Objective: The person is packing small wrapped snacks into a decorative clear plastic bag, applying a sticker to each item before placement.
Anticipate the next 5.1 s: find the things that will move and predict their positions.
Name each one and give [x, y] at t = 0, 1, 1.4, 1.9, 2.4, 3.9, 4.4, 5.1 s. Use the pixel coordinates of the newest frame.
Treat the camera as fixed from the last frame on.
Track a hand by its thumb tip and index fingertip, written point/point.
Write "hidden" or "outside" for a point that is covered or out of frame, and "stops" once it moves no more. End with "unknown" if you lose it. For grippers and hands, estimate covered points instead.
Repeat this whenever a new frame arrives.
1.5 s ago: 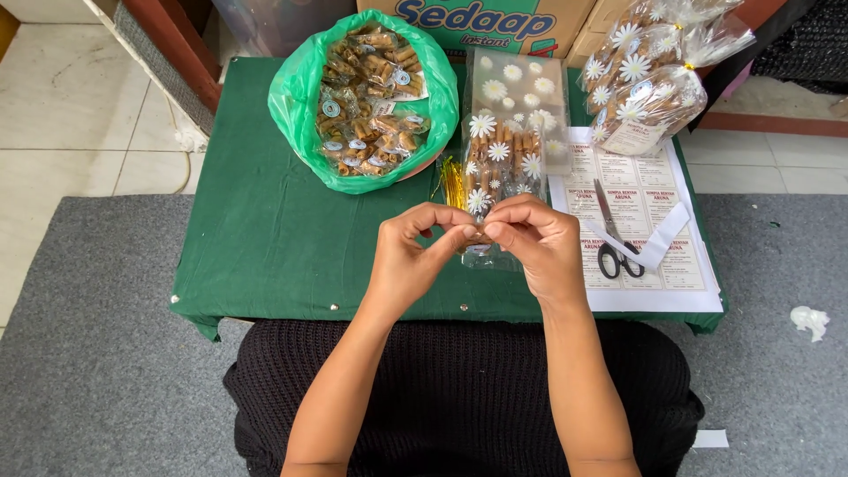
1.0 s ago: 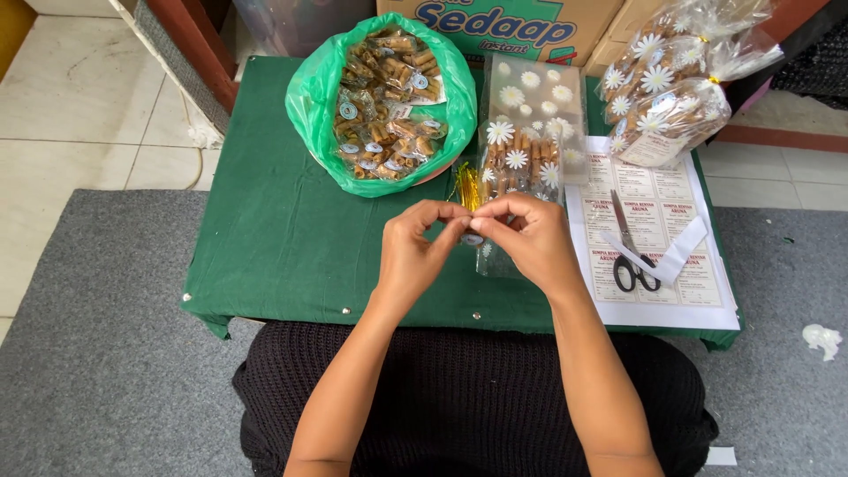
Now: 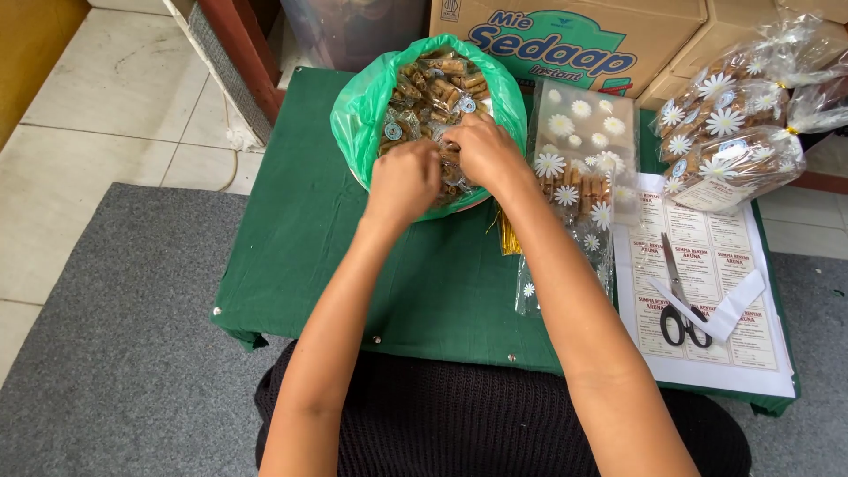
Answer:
small wrapped snack with sticker: hidden hidden [420, 106] [444, 105] [522, 206] [591, 369] [583, 348] [584, 324]
left hand: [436, 156]/[438, 150] [398, 131]/[399, 134] [412, 127]/[416, 113] [444, 114]/[449, 107] [519, 224]/[518, 191] [568, 359]/[576, 324] [549, 343]/[565, 320] [560, 345]/[569, 312]
right hand: [464, 149]/[447, 143] [431, 157]/[424, 159] [431, 122]/[427, 101] [456, 96]/[452, 98] [553, 197]/[559, 179] [623, 408]/[620, 380] [579, 405]/[590, 368] [579, 354]/[593, 343]

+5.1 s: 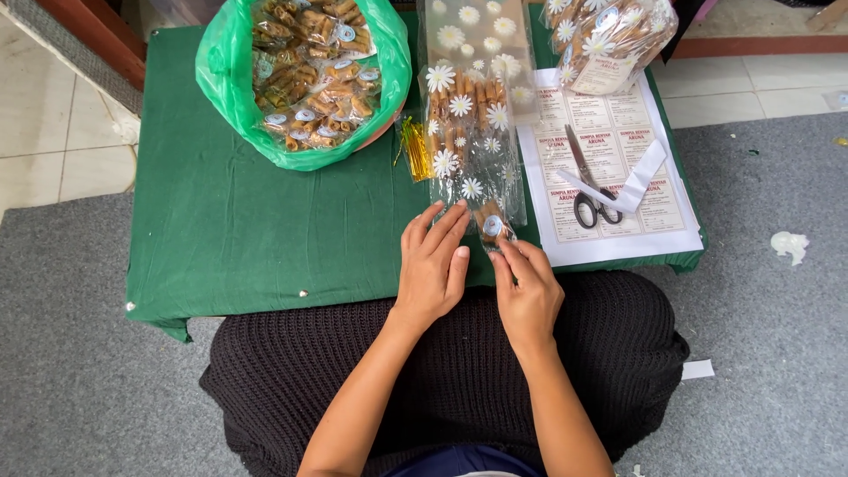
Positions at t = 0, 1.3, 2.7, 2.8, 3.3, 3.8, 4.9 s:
small wrapped snack with sticker: [492, 224] [484, 195] [475, 152] [477, 150] [478, 143] [472, 140] [472, 149]
left hand: [464, 246]/[470, 214] [468, 250]/[474, 213] [468, 254]/[475, 217] [467, 255]/[477, 221] [419, 205]/[429, 168] [433, 166]/[433, 141] [412, 172]/[412, 144]
right hand: [493, 253]/[502, 239] [457, 262]/[478, 215] [471, 218]/[475, 185] [473, 219]/[475, 193] [469, 189]/[486, 147] [466, 175]/[476, 137] [437, 235]/[432, 221]

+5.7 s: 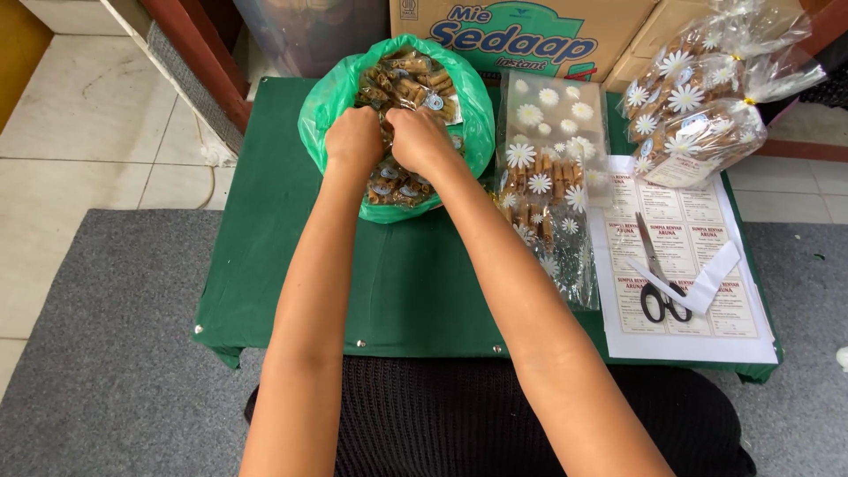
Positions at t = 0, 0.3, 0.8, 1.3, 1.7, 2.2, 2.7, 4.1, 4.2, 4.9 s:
small wrapped snack with sticker: hidden hidden hidden [385, 113] [405, 117] [501, 208] [567, 300] [577, 316] [574, 304] [571, 269]
left hand: [367, 137]/[368, 136] [367, 129]/[369, 132] [367, 133]/[368, 129] [348, 112]/[365, 105] [386, 123]/[386, 112] [487, 223]/[483, 195] [549, 315]/[547, 270] [531, 321]/[561, 295] [545, 322]/[563, 291] [561, 339]/[565, 290]
right hand: [399, 134]/[390, 131] [399, 129]/[387, 127] [406, 109]/[393, 106] [429, 100]/[422, 87] [431, 110]/[422, 106] [538, 205]/[539, 206] [612, 315]/[617, 310] [566, 375]/[584, 334] [557, 365]/[577, 323] [535, 331]/[566, 288]

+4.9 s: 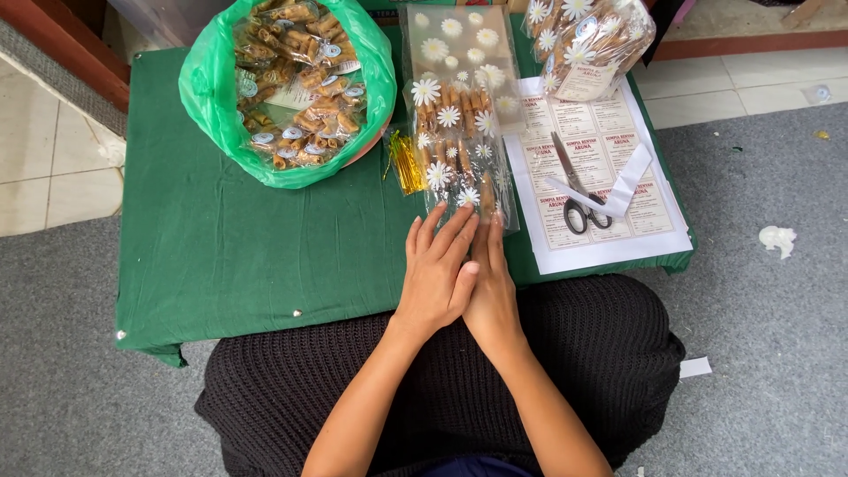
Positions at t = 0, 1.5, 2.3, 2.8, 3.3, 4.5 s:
small wrapped snack with sticker: [486, 197] [476, 159] stops
left hand: [476, 263]/[477, 217] [469, 267]/[480, 239] [208, 126]/[179, 121] [226, 127]/[199, 117] [209, 140]/[197, 114] [245, 128]/[240, 144]
right hand: [460, 264]/[480, 216] [474, 266]/[465, 227] [292, 128]/[287, 126] [261, 117]/[265, 121] [248, 114]/[259, 116] [254, 97]/[254, 100]

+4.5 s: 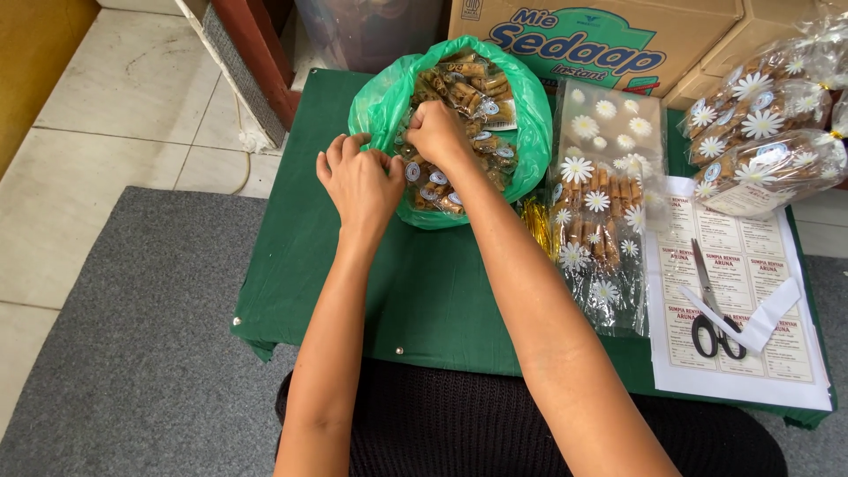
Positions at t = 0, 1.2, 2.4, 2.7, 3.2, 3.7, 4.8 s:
small wrapped snack with sticker: hidden [499, 205] [621, 346] [629, 353] [622, 362] [622, 369] [641, 354]
left hand: [396, 162]/[387, 176] [478, 192]/[479, 180] [617, 354]/[617, 327] [625, 366]/[626, 337] [610, 365]/[610, 339] [628, 387]/[622, 352] [626, 353]/[642, 312]
right hand: [411, 135]/[409, 138] [510, 185]/[505, 178] [650, 336]/[652, 327] [661, 337]/[662, 328] [669, 364]/[669, 350] [657, 363]/[672, 360] [669, 372]/[675, 361]

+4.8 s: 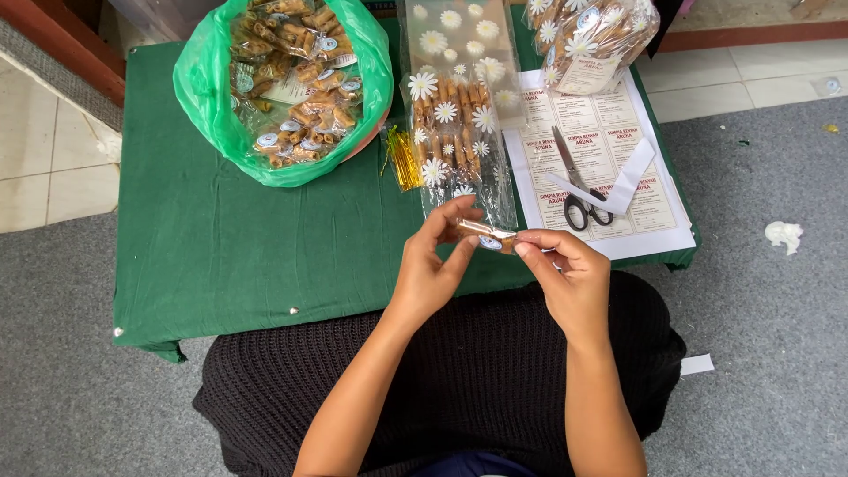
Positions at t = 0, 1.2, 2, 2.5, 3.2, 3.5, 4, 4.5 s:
small wrapped snack with sticker: [488, 237] [497, 234] [498, 210] [490, 177] [486, 153] stops
left hand: [473, 240]/[473, 197] [468, 227]/[468, 223] [500, 249]/[489, 210] [502, 254]/[492, 212] [503, 251]/[492, 213] [502, 253]/[492, 213] [503, 253]/[492, 213] [486, 255]/[488, 234]
right hand: [518, 246]/[520, 235] [504, 299]/[500, 257] [471, 268]/[490, 230] [456, 237]/[475, 194] [455, 218]/[478, 175] [465, 200]/[486, 160] [445, 235]/[485, 180] [458, 264]/[459, 232]

